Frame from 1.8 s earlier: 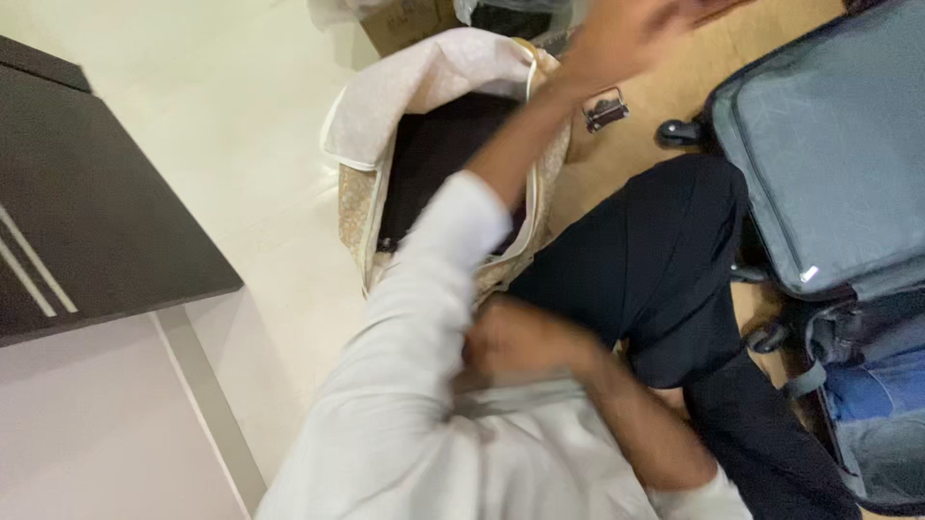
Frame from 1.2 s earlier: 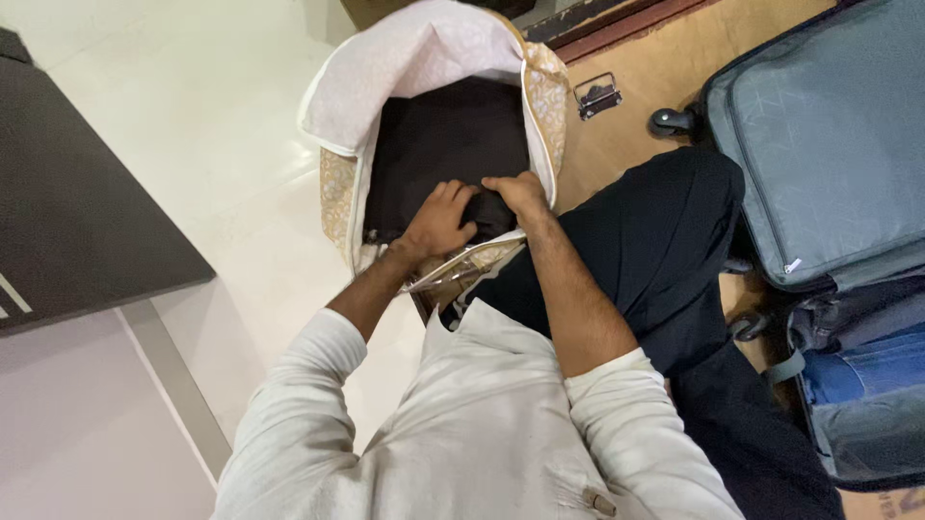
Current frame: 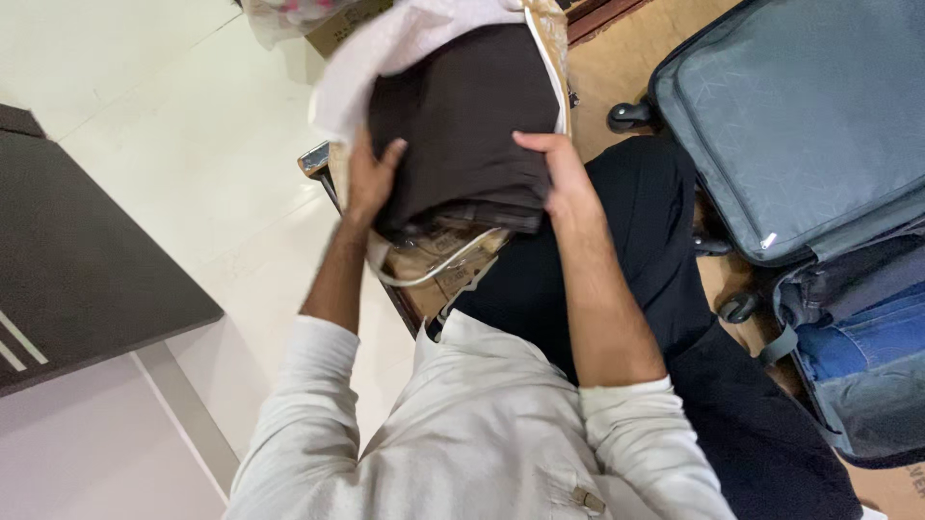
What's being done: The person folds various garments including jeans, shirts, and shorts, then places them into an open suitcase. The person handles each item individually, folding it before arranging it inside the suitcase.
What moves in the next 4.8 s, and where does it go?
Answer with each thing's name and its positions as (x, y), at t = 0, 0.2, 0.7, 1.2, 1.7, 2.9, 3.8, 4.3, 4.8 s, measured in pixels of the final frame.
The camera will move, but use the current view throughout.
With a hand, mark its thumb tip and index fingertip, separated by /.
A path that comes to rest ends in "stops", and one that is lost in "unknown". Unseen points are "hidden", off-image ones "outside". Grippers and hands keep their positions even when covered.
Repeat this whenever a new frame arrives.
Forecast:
beige patterned storage bag: (441, 123) (443, 122) (433, 106) (431, 163) (378, 192) hidden hidden hidden hidden
dark brown folded trousers: (462, 130) (453, 139) (438, 119) (449, 180) (404, 223) hidden hidden hidden hidden
left hand: (402, 139)/(373, 115) (386, 122)/(358, 94) (373, 147)/(338, 101) (398, 251)/(365, 185) (456, 262)/(443, 209) outside outside outside outside
right hand: (519, 136)/(503, 133) (509, 148)/(537, 129) (500, 155)/(550, 130) (530, 207)/(551, 165) (620, 291)/(647, 249) outside outside outside outside

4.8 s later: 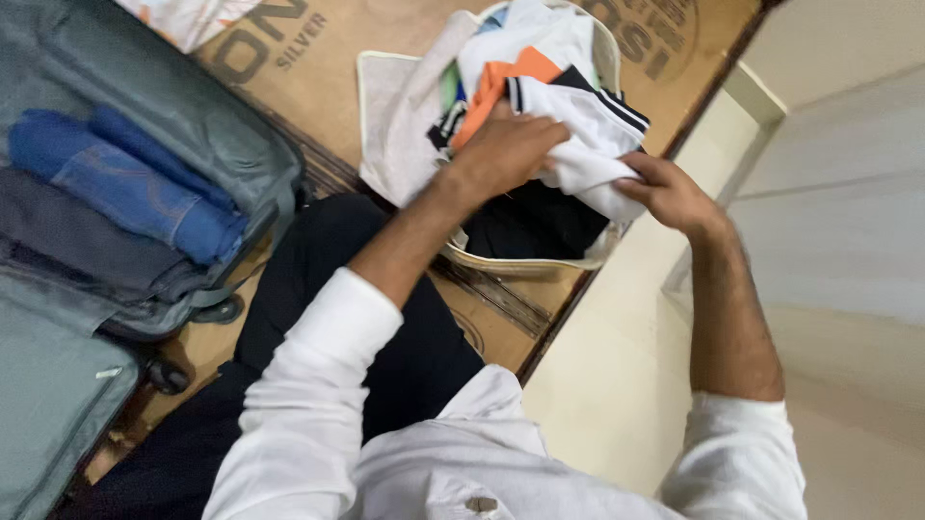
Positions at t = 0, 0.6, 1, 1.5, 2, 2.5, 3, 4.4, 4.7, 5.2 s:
white shirt with black striped trim: (578, 142) (586, 118) (459, 32) (165, 209) (106, 196) (128, 211) stops
black shorts: (556, 209) (556, 209) (472, 162) (217, 155) (244, 147) (244, 147) (256, 129) (348, 281) (364, 302) (322, 319)
left hand: (550, 165)/(559, 142) (555, 120)/(563, 106) (424, 27)/(439, 15) (109, 238)/(119, 211) (35, 209)/(35, 193) (64, 205)/(54, 164) (114, 162)/(80, 129) (339, 328)/(337, 307) (304, 365)/(302, 338) (281, 365)/(262, 338)
right hand: (620, 188)/(613, 173) (598, 173)/(606, 145) (529, 131)/(518, 95) (194, 249)/(160, 220) (128, 253)/(106, 219) (128, 274)/(83, 246) (279, 101)/(258, 56) (397, 322)/(398, 256) (450, 252)/(442, 246) (371, 298)/(354, 273)

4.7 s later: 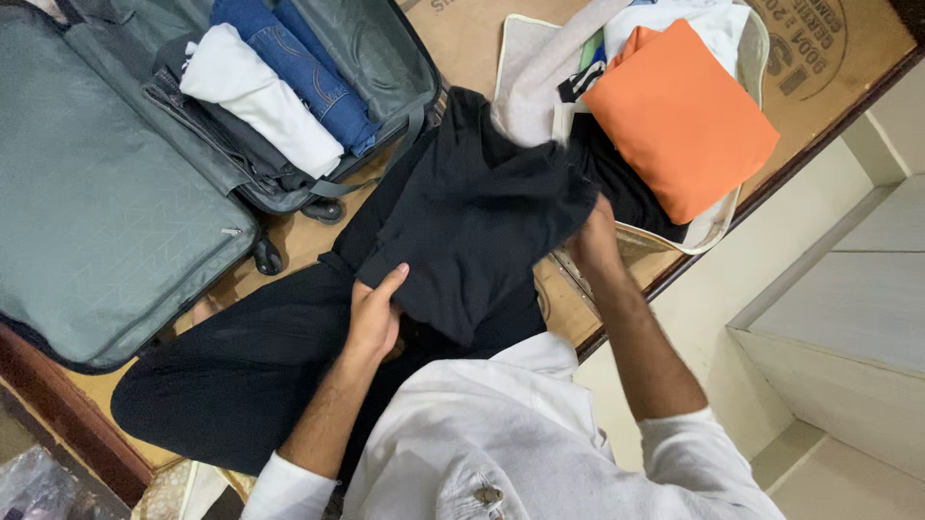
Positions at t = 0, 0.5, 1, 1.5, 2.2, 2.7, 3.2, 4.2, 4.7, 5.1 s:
black shorts: (470, 224) (433, 226) (419, 230) (400, 234) (406, 229) (401, 227) (426, 198) (454, 173) (479, 170) (438, 133)
left hand: (405, 265)/(404, 243) (385, 258)/(371, 232) (321, 249)/(336, 233) (355, 267)/(325, 245) (369, 249)/(313, 250) (351, 271)/(327, 253) (381, 246)/(371, 201) (436, 193)/(428, 187) (495, 177)/(490, 130) (439, 132)/(431, 78)
right hand: (567, 195)/(558, 189) (488, 215)/(481, 185) (434, 159)/(448, 150) (407, 215)/(400, 166) (418, 248)/(399, 222) (362, 320)/(365, 271) (448, 252)/(436, 228) (440, 242)/(443, 188) (498, 194)/(515, 152) (443, 159)/(451, 119)

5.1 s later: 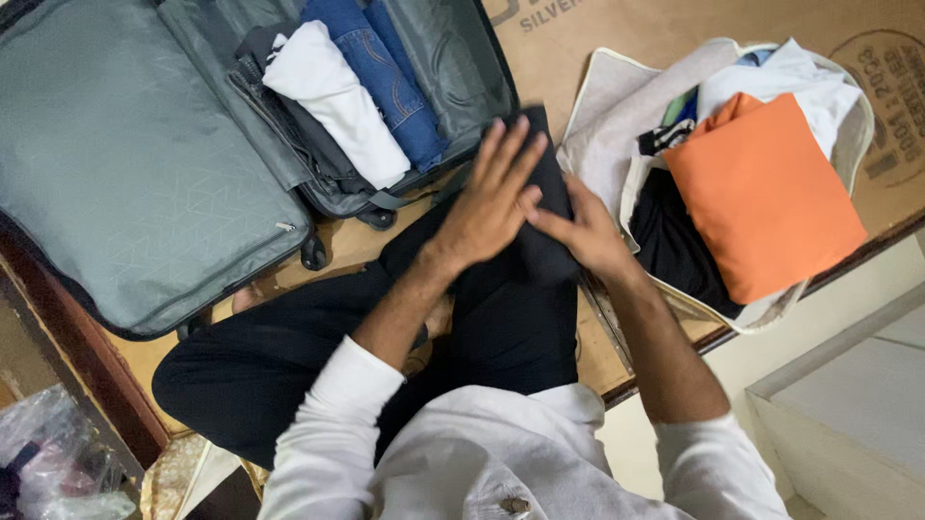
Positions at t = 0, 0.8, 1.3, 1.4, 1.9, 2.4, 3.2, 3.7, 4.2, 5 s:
black shorts: (538, 195) (421, 46) (412, 70) (415, 88) (401, 75) (403, 87) stops
orange shirt: (763, 195) (763, 195) (763, 195) (763, 195) (763, 195) (753, 206) (727, 230) (526, 246) (540, 222) (513, 222)
left hand: (531, 185)/(538, 133) (414, 54)/(413, 42) (422, 115)/(409, 66) (416, 119)/(403, 68) (415, 107)/(421, 53) (563, 119)/(562, 91) (630, 249)/(657, 208) (498, 248)/(490, 199) (486, 276)/(503, 253) (481, 228)/(462, 216)
right hand: (527, 210)/(541, 167) (428, 90)/(425, 65) (435, 130)/(436, 93) (434, 138)/(443, 107) (433, 177)/(430, 149) (697, 242)/(748, 201) (837, 277)/(792, 222) (575, 226)/(563, 201) (591, 296)/(612, 271) (532, 293)/(544, 240)

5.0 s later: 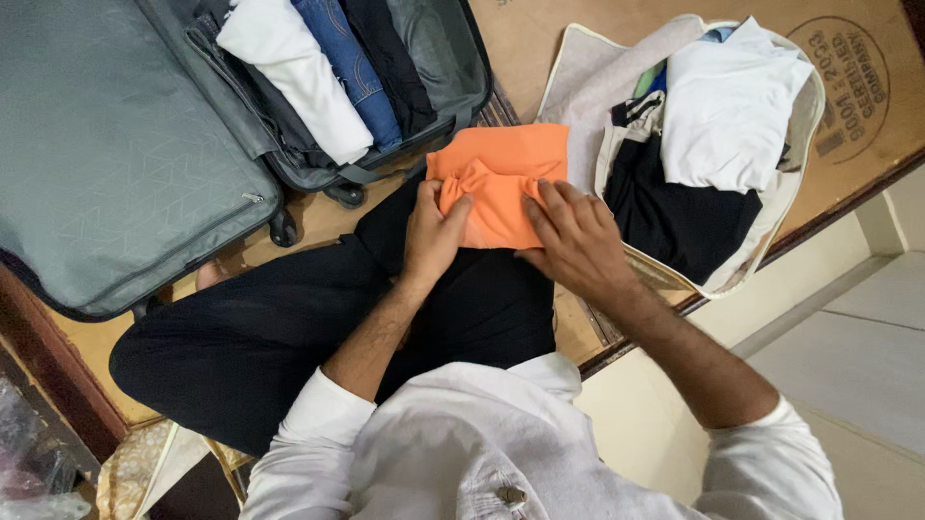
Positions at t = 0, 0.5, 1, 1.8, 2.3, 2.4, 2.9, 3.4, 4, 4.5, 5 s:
orange shirt: (499, 188) (498, 183) (505, 175) (426, 32) (437, 7) (441, 17) (436, 38) (454, 27) stops
white and light blue shirt: (730, 105) (730, 105) (730, 105) (730, 105) (730, 105) (730, 105) (730, 105) (693, 115) (711, 110) (509, 176) (484, 179)
left hand: (467, 195)/(448, 188) (488, 230)/(509, 181) (489, 213)/(492, 145) (410, 11)/(424, 5) (391, 51)/outside (408, 33)/outside (460, 67)/(427, 3) (476, 69)/(461, 7) (647, 129)/(654, 132) (439, 118)/(481, 111) (459, 173)/(435, 144)
right hand: (520, 257)/(531, 201) (531, 247)/(524, 184) (533, 222)/(502, 144) (404, 89)/(432, 21) (413, 75)/(441, 22) (415, 81)/(441, 28) (492, 93)/(498, 93) (713, 131)/(754, 131) (746, 95)/(771, 88) (524, 242)/(502, 206) (518, 186)/(559, 150)

